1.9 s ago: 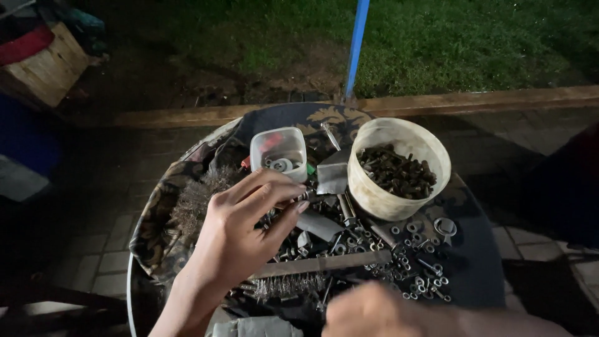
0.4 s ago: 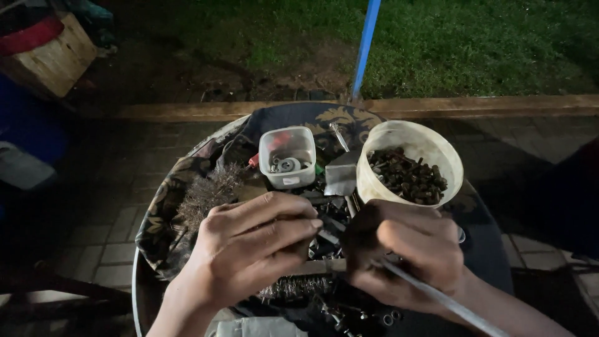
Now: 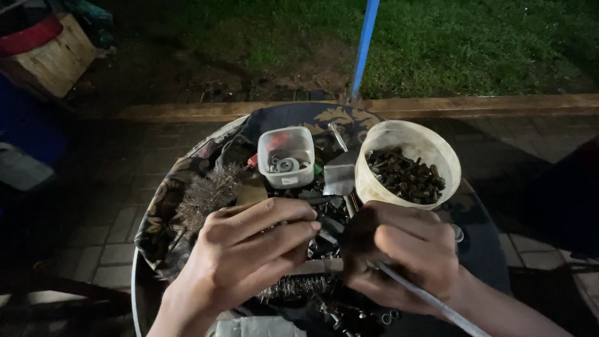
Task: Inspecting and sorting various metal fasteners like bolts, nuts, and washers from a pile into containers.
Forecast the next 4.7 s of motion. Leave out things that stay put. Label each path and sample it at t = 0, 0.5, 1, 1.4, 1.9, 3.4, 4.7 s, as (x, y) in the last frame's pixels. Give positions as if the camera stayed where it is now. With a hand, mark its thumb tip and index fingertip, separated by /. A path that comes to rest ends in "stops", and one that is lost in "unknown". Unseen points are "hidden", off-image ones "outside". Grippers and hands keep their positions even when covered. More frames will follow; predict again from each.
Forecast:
silver wrench: (421, 294) (406, 297) (437, 292) (448, 270) (418, 290) (395, 296) (404, 283)
small bolt with nut: (327, 237) (331, 238) (332, 235) (333, 233) (335, 230) (318, 214) (318, 222)
left hand: (313, 246)/(312, 229) (315, 242)/(315, 233) (322, 250)/(324, 233) (329, 254)/(322, 228) (316, 243)/(325, 225) (319, 225)/(313, 224) (319, 231)/(308, 225)
right hand: (343, 243)/(378, 261) (343, 247)/(385, 268) (361, 252)/(374, 259) (366, 243)/(382, 235) (352, 245)/(384, 261) (341, 247)/(361, 258) (340, 236)/(348, 232)

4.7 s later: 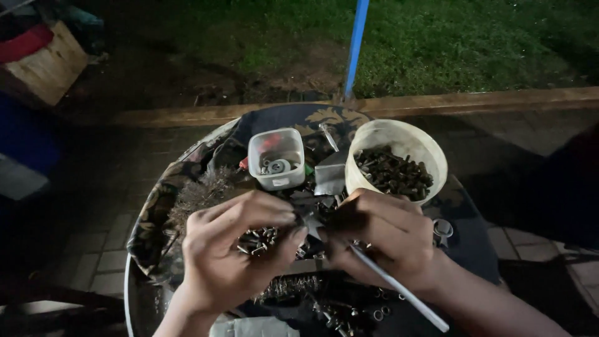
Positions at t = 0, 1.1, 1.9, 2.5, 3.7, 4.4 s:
silver wrench: (387, 278) (400, 249) (348, 236) (300, 215) (408, 247) (399, 255)
small bolt with nut: (301, 221) (319, 212) hidden hidden (303, 221) (298, 218)
left hand: (303, 230)/(291, 224) (312, 234)/(317, 225) (278, 242)/(280, 236) (277, 248)/(279, 244) (301, 229)/(303, 209) (292, 224)/(293, 210)
right hand: (324, 233)/(332, 230) (333, 230)/(338, 231) (334, 207)/(319, 210) (313, 223)/(314, 229) (347, 229)/(351, 236) (341, 231)/(345, 238)

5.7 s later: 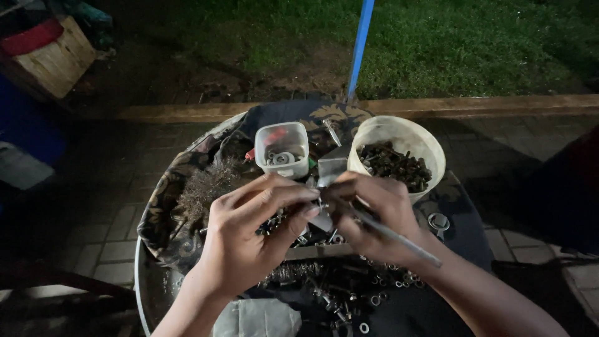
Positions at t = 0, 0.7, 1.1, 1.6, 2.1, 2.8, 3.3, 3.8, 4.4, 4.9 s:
silver wrench: (384, 229) (393, 239) (399, 239) (419, 215) (406, 263) (407, 248) (383, 270) (375, 282) (371, 279) (374, 269)
small bolt with nut: (320, 203) (322, 224) (325, 225) (316, 221) (307, 219) (313, 207) (310, 251) (307, 256) (306, 253) (302, 252)
left hand: (314, 210)/(314, 195) (323, 229)/(327, 206) (325, 238)/(324, 218) (316, 231)/(317, 215) (306, 229)/(306, 210) (311, 224)/(312, 207) (300, 259)/(302, 244) (299, 261)/(301, 254) (298, 261)/(296, 256) (296, 258)/(293, 257)
right hand: (339, 212)/(325, 198) (329, 216)/(324, 218) (331, 226)/(329, 225) (359, 188)/(350, 180) (337, 237)/(353, 226) (342, 234)/(357, 223) (331, 258)/(343, 255) (326, 276)/(344, 268) (324, 275)/(340, 267) (320, 262)/(334, 259)

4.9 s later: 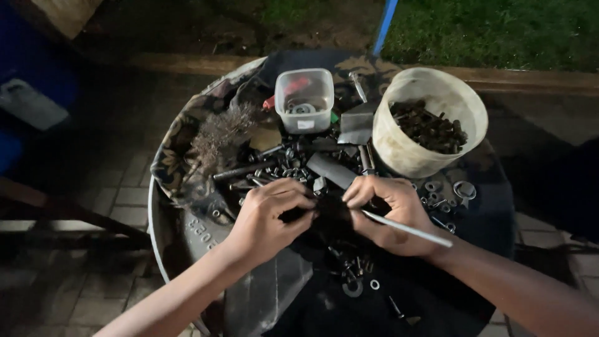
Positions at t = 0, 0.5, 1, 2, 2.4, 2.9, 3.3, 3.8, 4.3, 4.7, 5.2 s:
silver wrench: (398, 227) (392, 238) (388, 228) (392, 229) (396, 237) (417, 232) (395, 228) (422, 195) (404, 200) (416, 206) (386, 205)
small bolt with nut: (320, 204) (318, 208) (319, 208) (321, 206) (318, 208) (320, 203) (303, 182) (314, 193) hidden hidden hidden
wooden-handled wire brush: (341, 204) (341, 204) (341, 204) (341, 204) (341, 204) (341, 204) (323, 205) (327, 209) (327, 209) (324, 206) (329, 209)
left hand: (314, 210)/(311, 208) (312, 213)/(311, 209) (314, 212)/(311, 207) (315, 212)/(312, 206) (315, 214)/(311, 208) (311, 204)/(315, 200) (292, 189)/(301, 178) (303, 199)/(310, 192) (315, 210)/(318, 184) (347, 256)/(331, 240) (339, 251)/(334, 244)
right hand: (340, 214)/(355, 213) (336, 220)/(352, 215) (341, 207)/(353, 208) (341, 210)/(351, 205) (336, 219)/(356, 216) (347, 201)/(352, 200) (353, 210)/(353, 205) (371, 173)/(367, 171) (366, 190)/(368, 190) (372, 187)/(375, 188) (378, 194)/(352, 189)

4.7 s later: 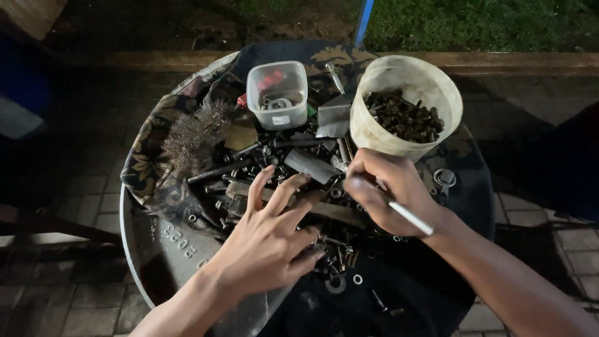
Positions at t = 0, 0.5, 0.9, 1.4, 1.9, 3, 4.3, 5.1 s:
silver wrench: (386, 199) (360, 196) (356, 199) (355, 191) (355, 178) stops
small steel nut: hidden hidden hidden hidden (281, 164) (343, 239) (319, 223) (307, 213)
left hand: (326, 253)/(310, 237) (317, 248)/(312, 241) (289, 182)/(288, 178) (278, 180)/(269, 194) (279, 164)/(282, 170) (347, 261)/(350, 235) (318, 228)/(316, 217) (300, 228)/(310, 224)
right hand: (345, 181)/(351, 181) (356, 186)/(329, 183) (359, 191)/(327, 181) (350, 195)/(344, 193) (326, 204)/(336, 209) (325, 266)/(353, 243) (323, 272)/(324, 255) (336, 234)/(342, 227)

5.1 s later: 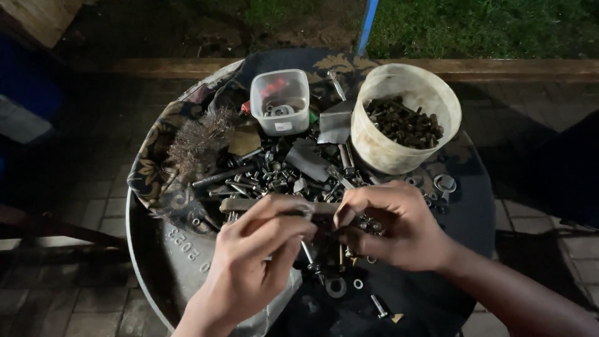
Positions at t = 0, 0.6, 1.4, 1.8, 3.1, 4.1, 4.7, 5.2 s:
silver wrench: (346, 184) (346, 184) (346, 184) (346, 184) (346, 184) (346, 184) (346, 184) (374, 211)
small steel nut: (307, 215) (317, 222) (321, 226) (319, 223) (318, 139) (313, 161) (315, 148) (294, 147)
short dark bolt: (335, 230) (336, 231) (337, 230) (333, 230) (325, 138) (319, 157) (323, 146) (299, 146)
left hand: (300, 230)/(310, 226) (332, 249)/(331, 231) (326, 248)/(329, 241) (332, 250)/(327, 237) (308, 157)/(309, 139) (304, 172)/(312, 157) (303, 162)/(313, 145) (298, 152)/(299, 141)
right hand: (335, 237)/(341, 230) (338, 249)/(343, 237) (341, 245)/(339, 234) (334, 244)/(336, 242) (328, 156)/(326, 130) (322, 171)/(326, 164) (323, 159)/(321, 152) (347, 194)/(347, 174)

